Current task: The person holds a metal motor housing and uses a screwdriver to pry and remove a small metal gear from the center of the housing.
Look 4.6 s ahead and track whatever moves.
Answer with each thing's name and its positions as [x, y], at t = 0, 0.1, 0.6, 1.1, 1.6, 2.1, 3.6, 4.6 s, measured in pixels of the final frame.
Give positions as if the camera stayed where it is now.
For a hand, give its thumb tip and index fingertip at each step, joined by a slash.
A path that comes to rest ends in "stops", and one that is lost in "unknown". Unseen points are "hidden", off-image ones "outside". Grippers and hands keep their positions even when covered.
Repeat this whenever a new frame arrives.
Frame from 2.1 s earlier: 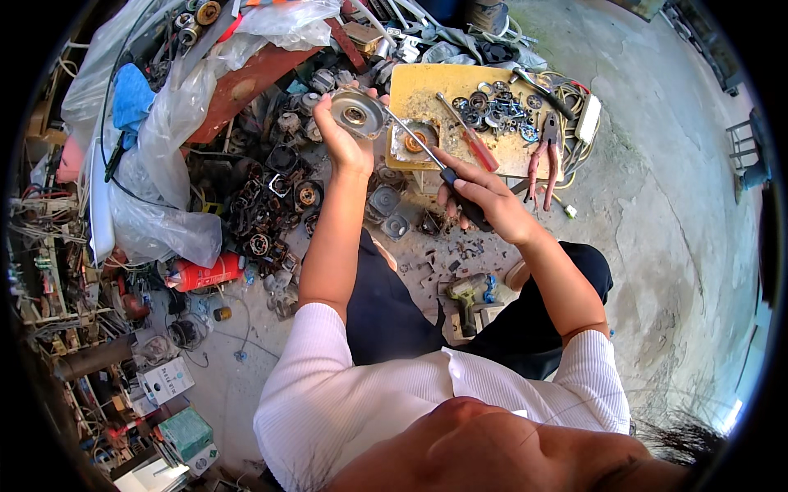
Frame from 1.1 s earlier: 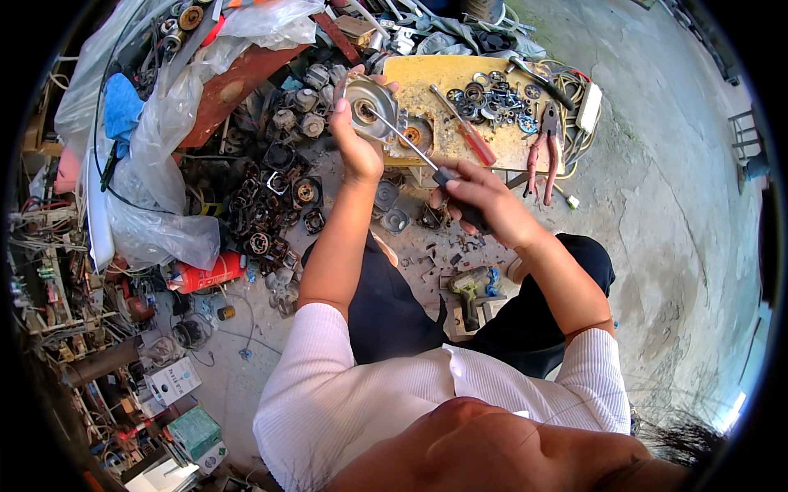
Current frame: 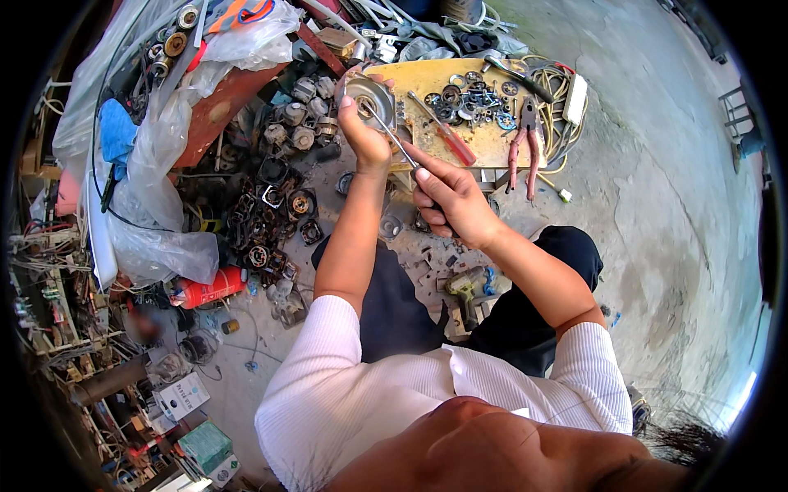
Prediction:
black-handled screwdriver: [412, 164] [413, 165] [408, 157] [412, 157] [416, 149] [411, 133] [407, 151] [410, 139]
gray metal motor housing: [367, 105] [367, 105] [358, 100] [369, 103] [362, 98] [340, 100] [366, 99] [349, 110]
small metal gear: [366, 108] [365, 108] [355, 102] [367, 106] [351, 104] [337, 102] [363, 102] [346, 112]
left hand: [337, 98]/[360, 72] [339, 97]/[362, 73] [334, 92]/[351, 64] [342, 91]/[361, 69] [374, 88]/[365, 75] [311, 82]/[333, 70] [337, 86]/[360, 59] [316, 88]/[350, 77]
right hand: [420, 174]/[405, 147] [418, 175]/[404, 148] [424, 167]/[402, 144] [421, 171]/[404, 144] [427, 177]/[414, 142] [431, 166]/[415, 132] [414, 172]/[405, 141] [427, 171]/[411, 137]

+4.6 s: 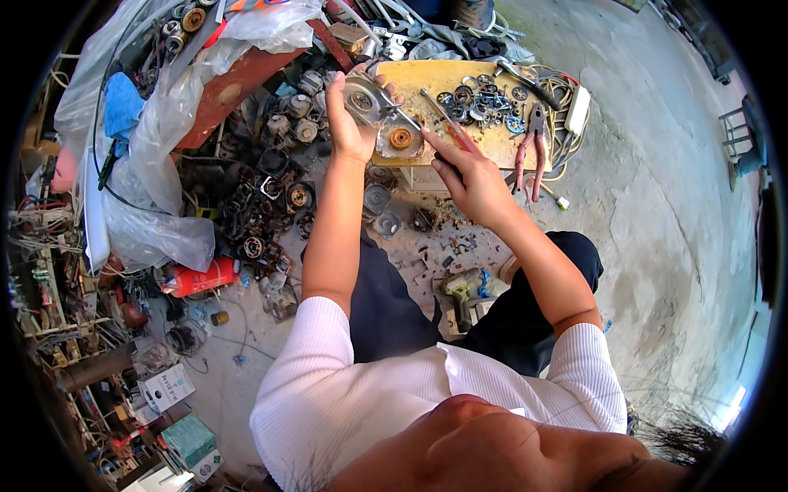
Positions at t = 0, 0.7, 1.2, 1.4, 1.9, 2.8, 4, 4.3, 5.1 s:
black-handled screwdriver: [425, 133] [490, 149] [515, 154] [501, 165] [494, 165] [485, 161] [488, 150] [493, 150] [500, 143]
gray metal motor housing: [364, 101] [440, 123] [445, 108] [443, 107] [440, 111] [429, 121] [415, 114] [410, 110] [397, 102]
small metal gear: [361, 102] [437, 121] [442, 107] [440, 105] [437, 109] [428, 120] [413, 114] [409, 111] [417, 101]
left hand: [334, 76]/[367, 68] [427, 79]/[468, 100] [428, 65]/[468, 90] [424, 63]/[468, 87] [420, 66]/[466, 87] [409, 75]/[458, 98] [388, 72]/[437, 85] [384, 73]/[428, 80] [363, 74]/[414, 75]
right hand: [438, 166]/[425, 131] [490, 147]/[475, 145] [527, 174]/[515, 163] [517, 178]/[503, 166] [508, 178]/[494, 168] [506, 171]/[489, 165] [508, 157]/[490, 153] [510, 154]/[497, 151] [513, 163]/[513, 153]

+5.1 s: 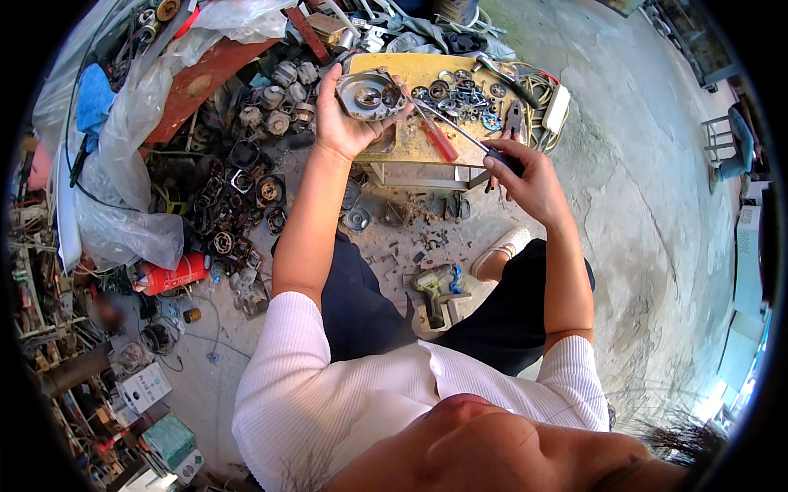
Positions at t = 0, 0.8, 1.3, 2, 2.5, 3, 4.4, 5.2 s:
black-handled screwdriver: [474, 140] [477, 115] [433, 141] [446, 129] [444, 142] [492, 114] [429, 147] [429, 148]
gray metal motor housing: [369, 96] [430, 131] [405, 125] [403, 127] [403, 125] [400, 126] [382, 107] [384, 129]
small metal gear: [390, 95] [445, 128] hidden hidden hidden [446, 118] hidden hidden
left hand: [336, 66]/[388, 68] [415, 89]/[445, 101] [377, 84]/[424, 100] [374, 86]/[423, 101] [373, 84]/[424, 101] [372, 82]/[424, 102] [336, 79]/[385, 71] [357, 78]/[406, 90]
right hand: [487, 161]/[487, 151] [454, 135]/[459, 134] [446, 149]/[437, 136] [449, 140]/[445, 130] [452, 144]/[443, 134] [458, 121]/[462, 117] [443, 174]/[429, 142] [459, 171]/[432, 148]

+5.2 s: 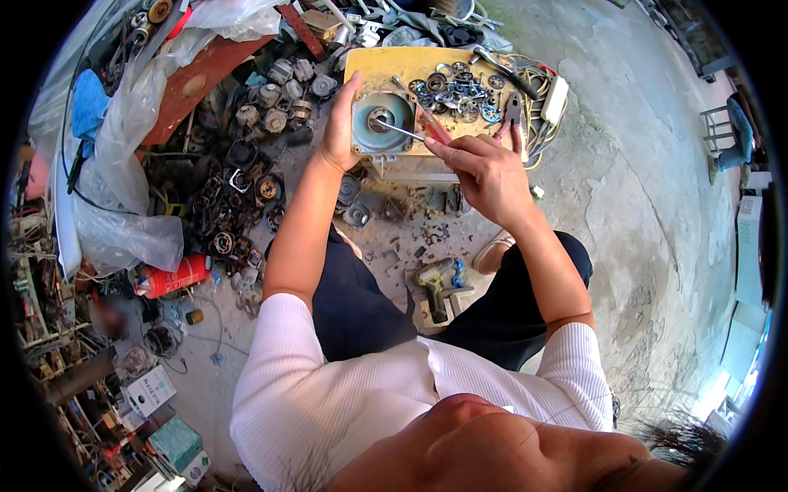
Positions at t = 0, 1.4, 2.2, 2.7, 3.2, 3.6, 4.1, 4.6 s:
black-handled screwdriver: [428, 141] [438, 137] [439, 159] [439, 138] [446, 156] [455, 164] [509, 142] [509, 145]
gray metal motor housing: [382, 123] [378, 116] [388, 139] [377, 114] [390, 137] [395, 144] [431, 214] [426, 217]
left hand: [353, 73]/[403, 83] [350, 71]/[393, 81] [363, 87]/[410, 111] [340, 72]/[387, 73] [370, 85]/[417, 114] [360, 95]/[412, 109] [435, 200]/[435, 195] [439, 217]/[424, 197]
right hand: [459, 163]/[431, 142] [473, 165]/[442, 137] [468, 177]/[442, 160] [470, 162]/[443, 143] [475, 175]/[449, 159] [482, 182]/[461, 163] [519, 165]/[508, 137] [524, 172]/[511, 146]

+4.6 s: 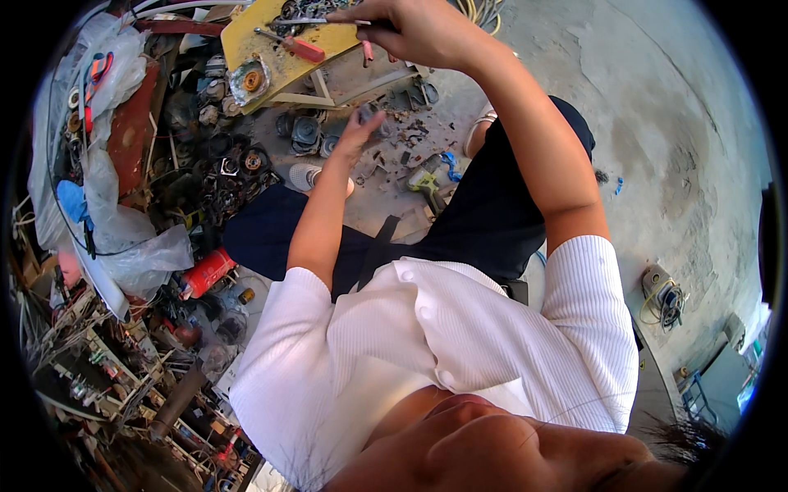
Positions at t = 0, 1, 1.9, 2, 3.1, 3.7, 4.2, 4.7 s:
black-handled screwdriver: [337, 21] [376, 123] [368, 116] [368, 116] [435, 84] [435, 98] [412, 116] [310, 75]
gray metal motor housing: [377, 123] [325, 140] [316, 141] [316, 141] [378, 122] [311, 133] [290, 125] hidden
left hand: [383, 118]/[372, 105] [316, 168]/[325, 107] [303, 168]/[314, 115] [307, 168]/[314, 113] [396, 143]/[384, 105] [308, 132]/[306, 138] [285, 125]/[283, 127] [254, 105]/[214, 77]
right hand: [374, 33]/[345, 20] [406, 119]/[376, 118] [400, 113]/[367, 113] [400, 112]/[367, 113] [465, 82]/[437, 85] [454, 103]/[435, 101] [428, 121]/[407, 118] [319, 86]/[311, 73]

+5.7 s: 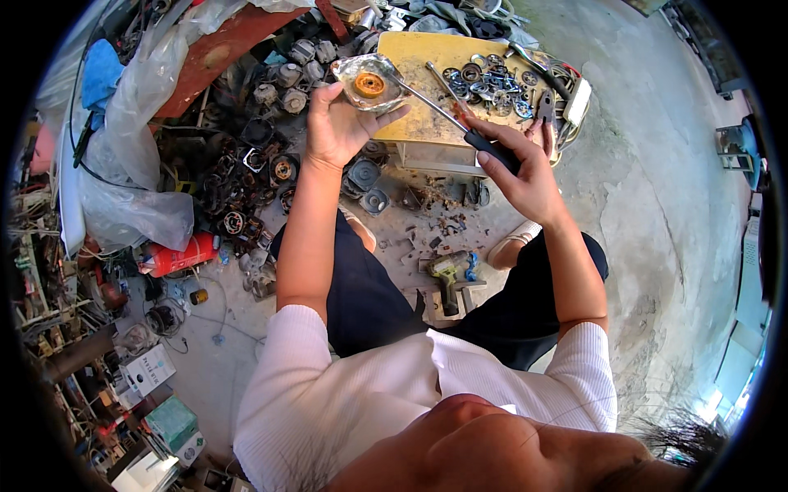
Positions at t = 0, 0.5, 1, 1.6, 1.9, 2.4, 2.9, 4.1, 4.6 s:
black-handled screwdriver: [462, 128] [447, 138] [442, 138] [458, 141] [458, 130] [467, 129] [461, 142] [460, 137] [457, 151]
metal motor housing with rusty orange center: [369, 84] [371, 89] [382, 87] [400, 102] [400, 91] [398, 91] [399, 90] [392, 89] [388, 89]
left hand: [337, 83]/[378, 62] [321, 62]/[382, 52] [340, 70]/[386, 55] [362, 65]/[410, 69] [372, 60]/[413, 59] [372, 57]/[415, 60] [371, 62]/[401, 59] [356, 62]/[403, 60] [353, 68]/[392, 59]
right hand: [481, 158]/[470, 122] [474, 169]/[459, 136] [467, 178]/[450, 142] [480, 171]/[465, 137] [493, 157]/[471, 133] [492, 161]/[477, 134] [472, 170]/[463, 140] [481, 168]/[470, 137] [473, 168]/[453, 147]

